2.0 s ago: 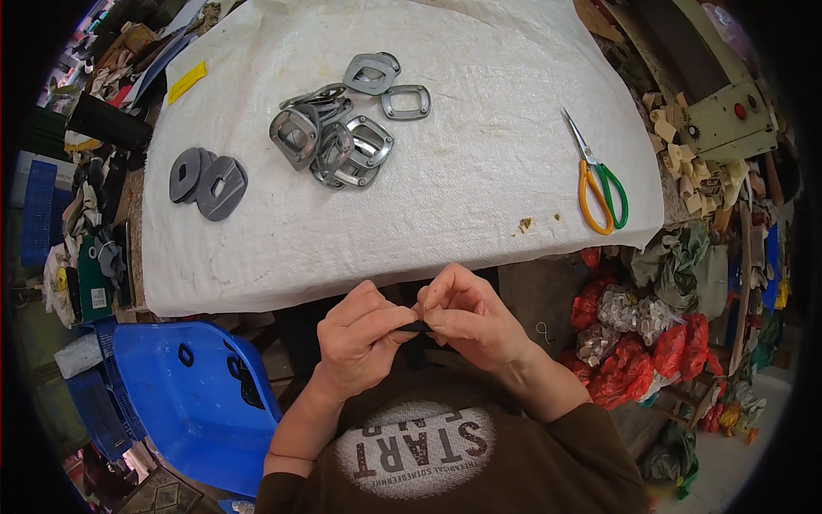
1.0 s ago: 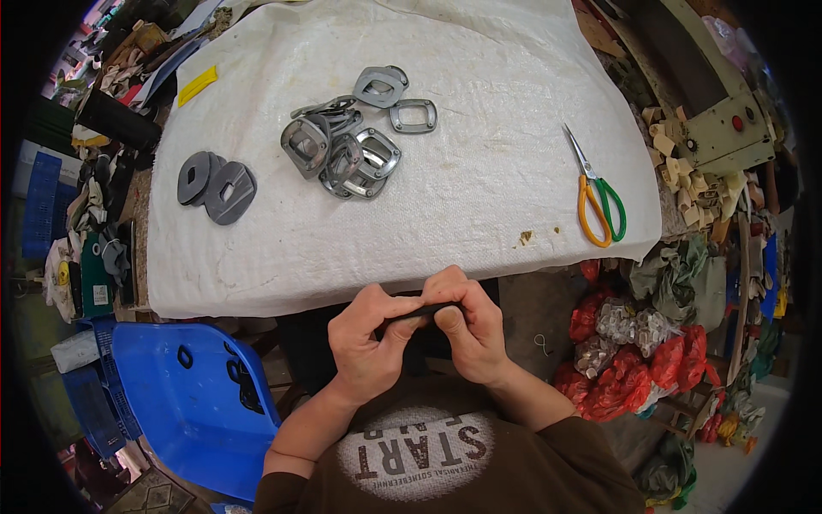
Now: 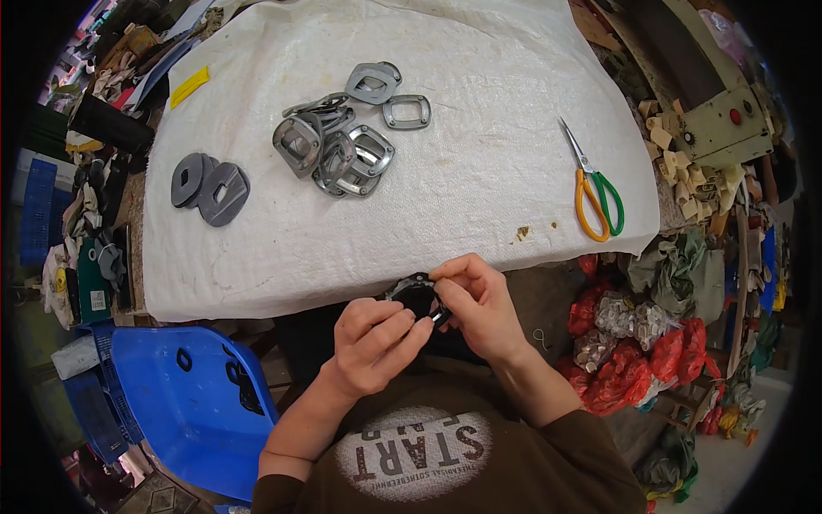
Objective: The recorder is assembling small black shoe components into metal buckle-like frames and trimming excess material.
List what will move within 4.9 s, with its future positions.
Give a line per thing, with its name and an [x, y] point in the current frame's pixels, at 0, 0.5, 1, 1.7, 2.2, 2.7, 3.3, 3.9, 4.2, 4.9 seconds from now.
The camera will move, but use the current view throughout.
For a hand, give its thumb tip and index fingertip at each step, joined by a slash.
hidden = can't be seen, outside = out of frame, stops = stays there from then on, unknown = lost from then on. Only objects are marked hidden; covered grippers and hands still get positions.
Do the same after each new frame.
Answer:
black-wrapped buckle: [415, 299] [404, 309] [417, 329] [424, 328] [423, 317] [419, 316] [414, 308] [396, 294] [401, 305] [339, 297]
left hand: [419, 338]/[427, 326] [386, 298]/[409, 315] [410, 306]/[413, 334] [410, 306]/[422, 325] [400, 293]/[419, 304] [404, 294]/[413, 308] [391, 285]/[409, 286] [367, 280]/[386, 290] [365, 275]/[382, 283] [307, 281]/[325, 309]
right hand: [441, 284]/[433, 272] [435, 298]/[433, 279] [425, 315]/[434, 321] [431, 297]/[427, 313] [433, 289]/[428, 299] [439, 291]/[430, 306] [440, 284]/[439, 300] [422, 296]/[411, 307] [424, 295]/[430, 301] [360, 299]/[364, 308]

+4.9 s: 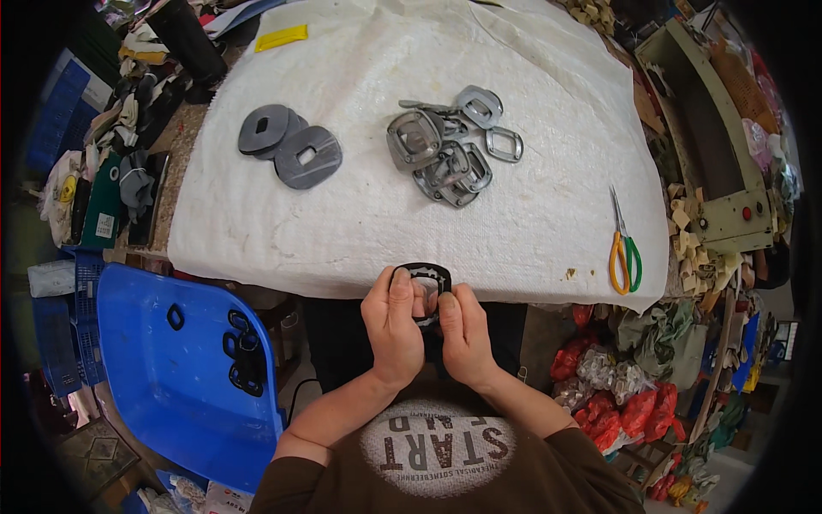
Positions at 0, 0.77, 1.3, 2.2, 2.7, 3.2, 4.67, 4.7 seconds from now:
black-wrapped buckle: [423, 293] [297, 289] [233, 347] hidden hidden hidden hidden hidden
black oval cover piece: hidden hidden hidden [313, 215] [329, 204] stops
black oval cover piece: [308, 157] [308, 157] [299, 159] [327, 202] [403, 219] [458, 242] [478, 249] [478, 248]
left hand: [401, 271]/[410, 301] [297, 285]/[299, 281] [233, 354]/[223, 345] [311, 255]/[307, 232] [400, 259]/[397, 213] [437, 271]/[452, 227] [461, 249]/[475, 258] [461, 248]/[475, 256]
right hand: [441, 299]/[436, 308] [383, 263]/[377, 249] [319, 192]/[307, 171] [337, 194]/[333, 179] [412, 221]/[415, 210] [451, 271]/[449, 266] [576, 353]/[578, 351] [579, 348]/[581, 344]

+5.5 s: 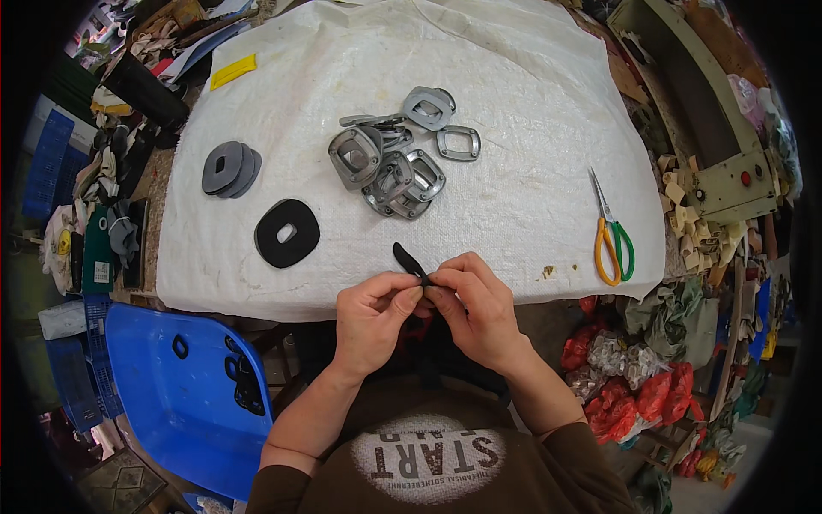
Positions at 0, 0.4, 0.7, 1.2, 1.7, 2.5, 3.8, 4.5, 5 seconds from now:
black oval cover piece: [412, 266] [414, 278] [415, 277] [419, 275] [401, 251] [373, 257] [364, 255] stops
black oval cover piece: [412, 266] [414, 278] [416, 277] [419, 275] [528, 230] [437, 252] stops
metal buckle frame: [459, 143] [459, 143] [459, 143] [459, 143] [459, 143] [459, 143] [503, 224] [450, 249] [446, 252]
left hand: [416, 291]/[422, 283] [421, 295]/[425, 291] [426, 297]/[430, 294] [428, 293]/[433, 292] [373, 272]/[370, 279] [371, 296]/[378, 264] [395, 298]/[408, 274] [400, 294]/[412, 276] [400, 292]/[412, 276]
right hand: [432, 293]/[437, 277] [439, 296]/[438, 283] [440, 300]/[440, 287] [445, 299]/[444, 287] [549, 244]/[551, 235] [446, 265]/[434, 246] [510, 252]/[521, 212] [472, 280]/[463, 237] [464, 281]/[458, 245]

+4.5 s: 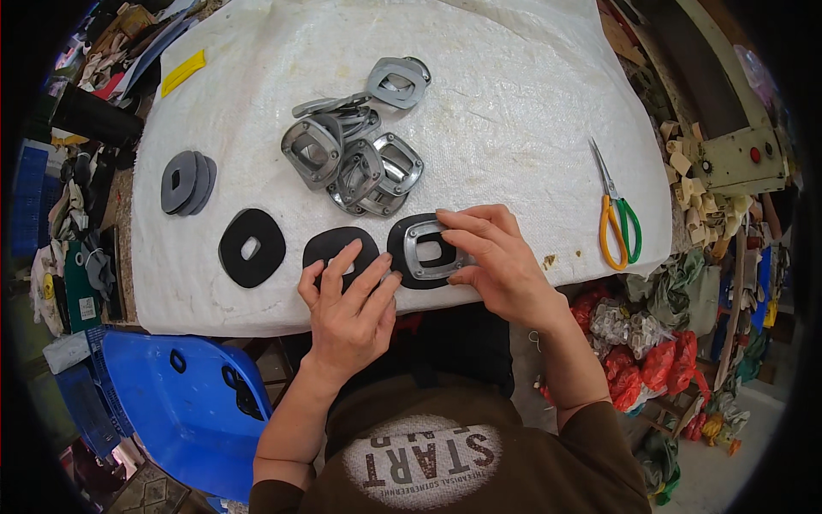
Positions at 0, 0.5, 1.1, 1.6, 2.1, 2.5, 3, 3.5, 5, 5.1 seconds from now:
black oval cover piece: [423, 251] [423, 251] [423, 251] [423, 251] [423, 251] [423, 251] [423, 251] [411, 296] [429, 337] [436, 344]
metal buckle frame: [433, 249] [430, 251] [429, 251] [430, 250] [430, 251] [430, 250] [433, 251] [419, 314] [436, 359] [445, 365]
left hand: [383, 299]/[393, 279] [383, 298]/[393, 279] [383, 298]/[393, 279] [382, 298]/[394, 279] [391, 303]/[402, 275] [390, 297]/[404, 273] [395, 301]/[406, 270] [399, 298]/[412, 294] [409, 335]/[416, 341] [419, 346]/[425, 348]
right hand: [463, 278]/[448, 234] [453, 280]/[443, 241] [456, 282]/[443, 242] [454, 281]/[443, 241] [456, 280]/[445, 240] [456, 277]/[444, 233] [455, 275]/[446, 232] [444, 363]/[437, 310] [508, 283]/[433, 284] [508, 295]/[434, 304]

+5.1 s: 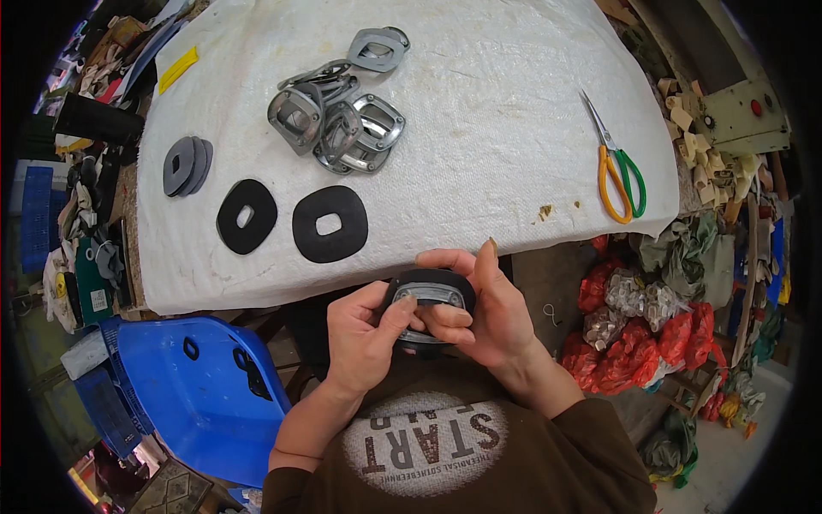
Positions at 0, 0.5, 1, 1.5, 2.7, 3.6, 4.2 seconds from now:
black oval cover piece: [428, 299] [408, 284] [405, 280] [407, 279] [427, 290] [427, 286] [440, 286]
metal buckle frame: [428, 311] [409, 294] [405, 290] [407, 291] [428, 299] [427, 296] [441, 295]
left hand: [408, 300]/[416, 304] [393, 285]/[398, 288] [385, 281]/[390, 290] [389, 280]/[393, 286] [408, 291]/[409, 291] [408, 287]/[413, 293] [412, 289]/[435, 274]
right hand: [498, 243]/[421, 255] [441, 294]/[435, 237] [435, 307]/[439, 248] [439, 285]/[435, 237] [441, 296]/[453, 246] [445, 288]/[457, 243] [461, 279]/[472, 239]

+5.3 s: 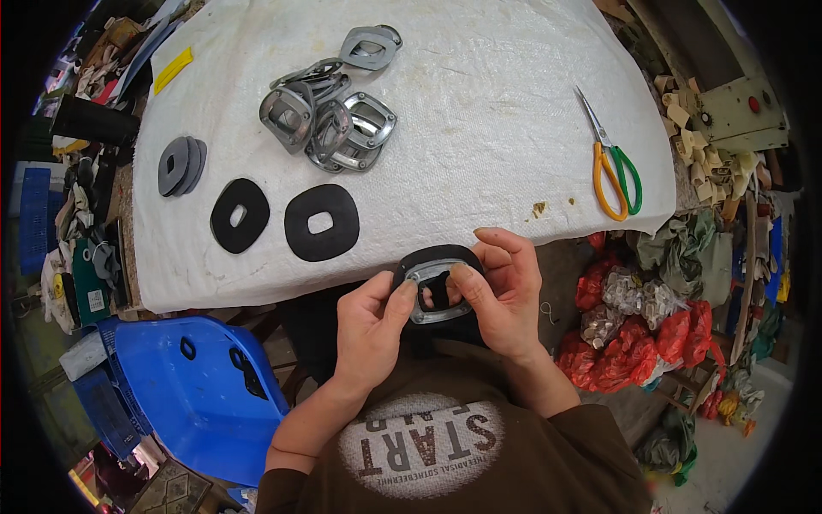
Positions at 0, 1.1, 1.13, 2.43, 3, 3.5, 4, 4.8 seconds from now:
black oval cover piece: [439, 280] [440, 288] [441, 287] [439, 285] [445, 277] [413, 264] [400, 264] hidden
metal buckle frame: [438, 290] [440, 295] [440, 293] [440, 291] [445, 282] [413, 266] [400, 268] hidden
green and orange scissors: [609, 159] [609, 159] [609, 159] [609, 159] [609, 159] [610, 158] [583, 267] [511, 315]
left hand: [409, 282]/[420, 287] [418, 294]/[413, 309] [416, 294]/[412, 307] [409, 286]/[433, 286] [411, 288]/[429, 278] [383, 274]/[394, 269] [367, 280]/[380, 267] unknown
right hand: [457, 274]/[473, 231] [433, 283]/[446, 258] [434, 279]/[448, 252] [454, 271]/[468, 232] [457, 259]/[469, 221] [626, 188]/[633, 166] [556, 277]/[582, 196] [529, 341]/[521, 276]

